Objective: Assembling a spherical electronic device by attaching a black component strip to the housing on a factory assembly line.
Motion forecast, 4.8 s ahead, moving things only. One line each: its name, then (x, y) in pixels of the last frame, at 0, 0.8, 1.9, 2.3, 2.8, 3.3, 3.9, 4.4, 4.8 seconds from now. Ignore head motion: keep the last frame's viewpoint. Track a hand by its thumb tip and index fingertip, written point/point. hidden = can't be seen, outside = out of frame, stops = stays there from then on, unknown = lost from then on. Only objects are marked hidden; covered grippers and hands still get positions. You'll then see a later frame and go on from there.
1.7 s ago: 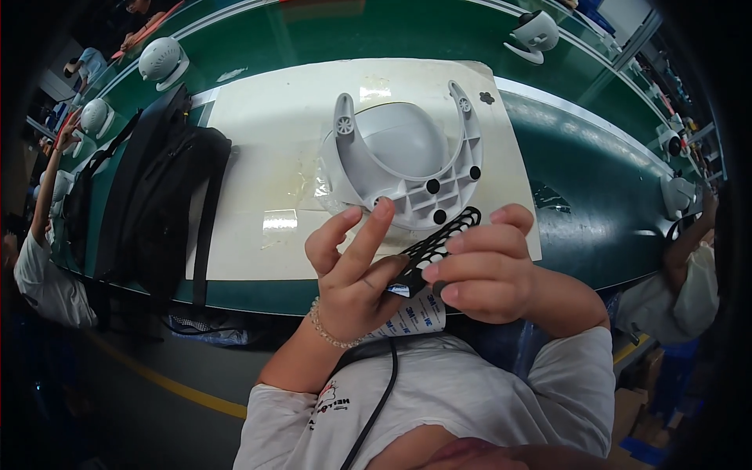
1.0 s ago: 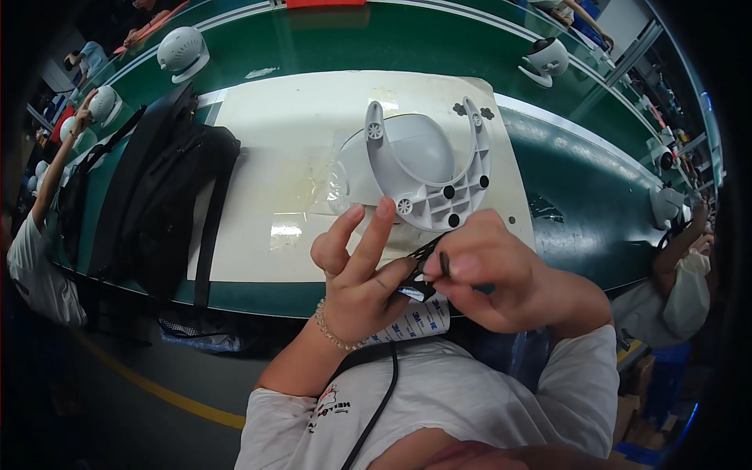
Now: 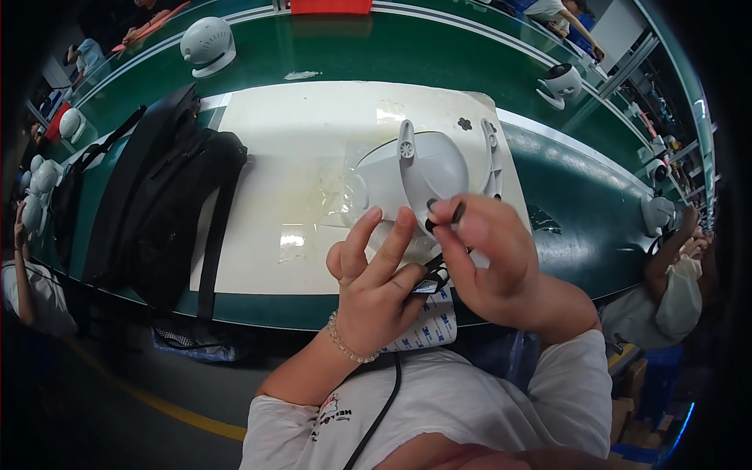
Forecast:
white spherical fan with stand: (425, 182) (425, 182) (425, 182) (425, 182) (425, 182) (425, 182) (497, 170) (557, 74) (568, 87)
black adhesive foot pad sheet with 3M backing: (429, 288) (428, 287) (408, 275) (420, 278) (421, 278) (422, 278) (392, 288) (368, 286) (364, 284)
left hand: (414, 285)/(415, 276) (407, 289)/(407, 275) (395, 278)/(368, 263) (406, 281)/(387, 277) unknown
right hand: (447, 237)/(453, 222) (416, 165)/(417, 100) (484, 123)/(483, 121) (483, 132)/(478, 139) (485, 139)/(484, 143) (507, 164)/(491, 146) (455, 100)/(438, 124) (495, 94)/(491, 90) (524, 105)/(526, 101)

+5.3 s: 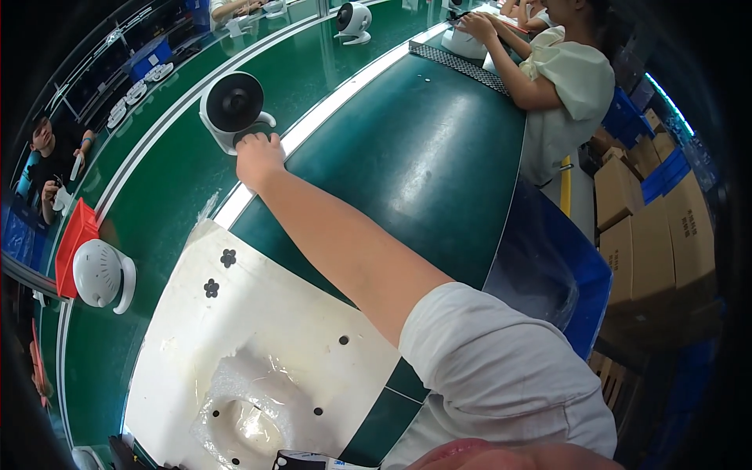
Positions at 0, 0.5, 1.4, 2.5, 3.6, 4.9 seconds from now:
white spherical fan with stand: (103, 275) (103, 275) (103, 275) (103, 275) (154, 167) outside
black adhesive foot pad sheet with 3M backing: (308, 462) (307, 458) hidden hidden (303, 464) outside
right hand: (247, 158)/(244, 151) (247, 158)/(245, 150) (221, 169)/(210, 171) (225, 170)/(212, 172) (180, 203)/(175, 184) (190, 432)/(206, 413)

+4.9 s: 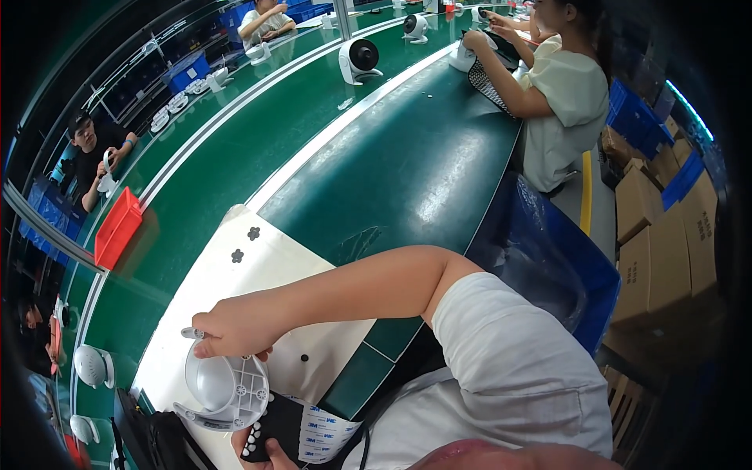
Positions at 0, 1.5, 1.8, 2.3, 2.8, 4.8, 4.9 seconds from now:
black adhesive foot pad sheet with 3M backing: (288, 429) (254, 444) (251, 444) (262, 448) (266, 449) (307, 421) (307, 422)
left hand: (270, 438)/(241, 421) (257, 446)/(240, 443) (257, 443)/(246, 444) (265, 446)/(257, 448) (276, 443)/(267, 444) (308, 432)/(288, 417) (307, 431)/(288, 416)
right hand: (202, 348)/(221, 343) (256, 418)/(228, 417) (246, 421)/(224, 408) (262, 408)/(246, 411) (259, 428)/(235, 434) (296, 428)/(273, 450) (303, 431)/(272, 455)

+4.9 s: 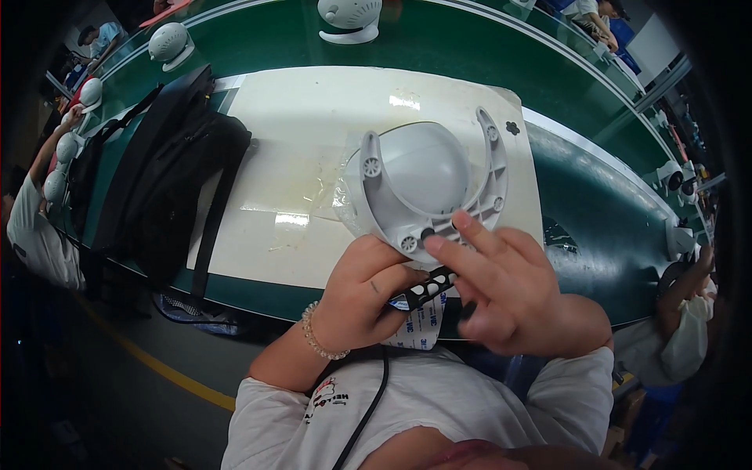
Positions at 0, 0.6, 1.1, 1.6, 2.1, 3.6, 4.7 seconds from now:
black adhesive foot pad sheet with 3M backing: (421, 296) (431, 289) (428, 289) (435, 280) (431, 277) (424, 287) (414, 290)
left hand: (397, 298)/(421, 274) (397, 296)/(423, 274) (400, 289)/(425, 264) (402, 287)/(425, 262) (417, 281)/(419, 263) (418, 290)/(415, 272) (411, 289)/(405, 271)
right hand: (443, 309)/(425, 309) (479, 251)/(500, 177) (478, 261)/(479, 245) (496, 251)/(509, 223) (496, 210)/(498, 199) (461, 287)/(483, 269) (429, 245)/(447, 189)

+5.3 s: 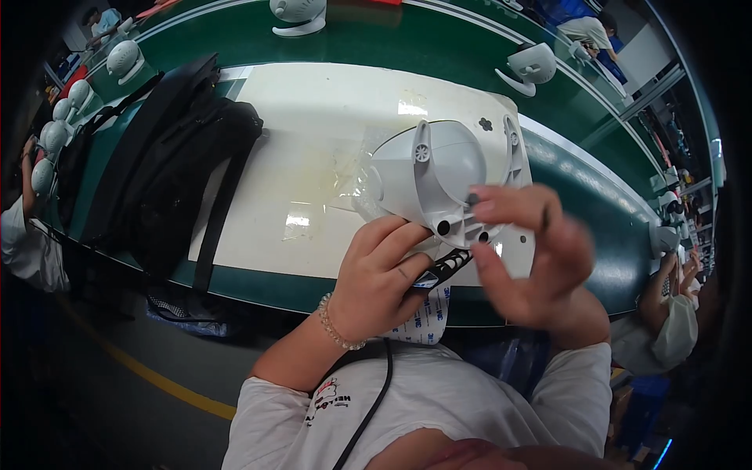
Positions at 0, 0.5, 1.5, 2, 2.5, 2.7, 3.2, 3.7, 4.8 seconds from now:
white spherical fan with stand: (437, 176) (437, 176) (437, 176) (437, 176) (480, 75) (494, 44) (471, 37) (502, 45) (563, 94)
white spherical fan with stand: (298, 12) (298, 12) (298, 12) (298, 12) (298, 12) (298, 12) (298, 12) (298, 12) (491, 23)
black adhesive foot pad sheet with 3M backing: (435, 280) (438, 279) (435, 279) (432, 276) (363, 262) (362, 264) (362, 280) (365, 280) (365, 273)
left hand: (414, 284)/(429, 257) (429, 280)/(427, 263) (423, 278)/(429, 255) (418, 278)/(420, 255) (354, 264)/(330, 215) (360, 271)/(335, 223) (356, 281)/(345, 253) (351, 281)/(353, 250) (353, 272)/(351, 250)
right hand: (482, 242)/(519, 197) (431, 164)/(454, 73) (518, 145)/(509, 140) (511, 163)/(513, 123) (502, 62)/(489, 67) (475, 69)/(473, 59) (469, 89)/(466, 83) (473, 87)/(480, 81) (447, 39)/(454, 39)

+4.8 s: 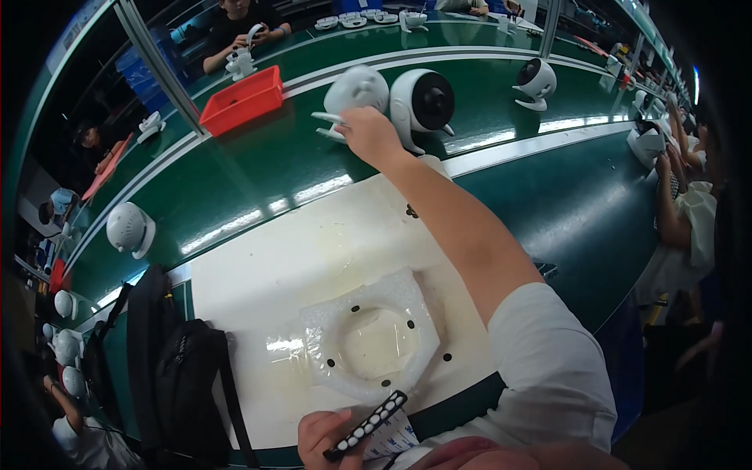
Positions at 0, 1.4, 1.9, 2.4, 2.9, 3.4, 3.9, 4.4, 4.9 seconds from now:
white spherical fan with stand: (355, 100) (355, 324) (355, 324) (355, 324) (355, 324) (355, 324) (348, 314) stops
black adhesive foot pad sheet with 3M backing: (372, 428) (383, 441) (376, 431) (379, 438) (400, 413) (395, 409) (400, 400) (402, 405) (406, 400)
left hand: (363, 429)/(351, 418) (381, 444)/(359, 436) (374, 427)/(363, 429) (387, 427)/(374, 423) (389, 419)/(388, 407) (379, 412)/(387, 392) (383, 409)/(391, 390) (389, 408)/(395, 390) (390, 408)/(398, 391)
right hand: (338, 127)/(344, 119) (421, 426)/(396, 417) (420, 420)/(412, 430) (408, 440)/(397, 462) (404, 366)/(381, 361) (414, 395)/(362, 429) (421, 365)/(371, 389) (415, 379)/(371, 428) (421, 379)/(410, 386)

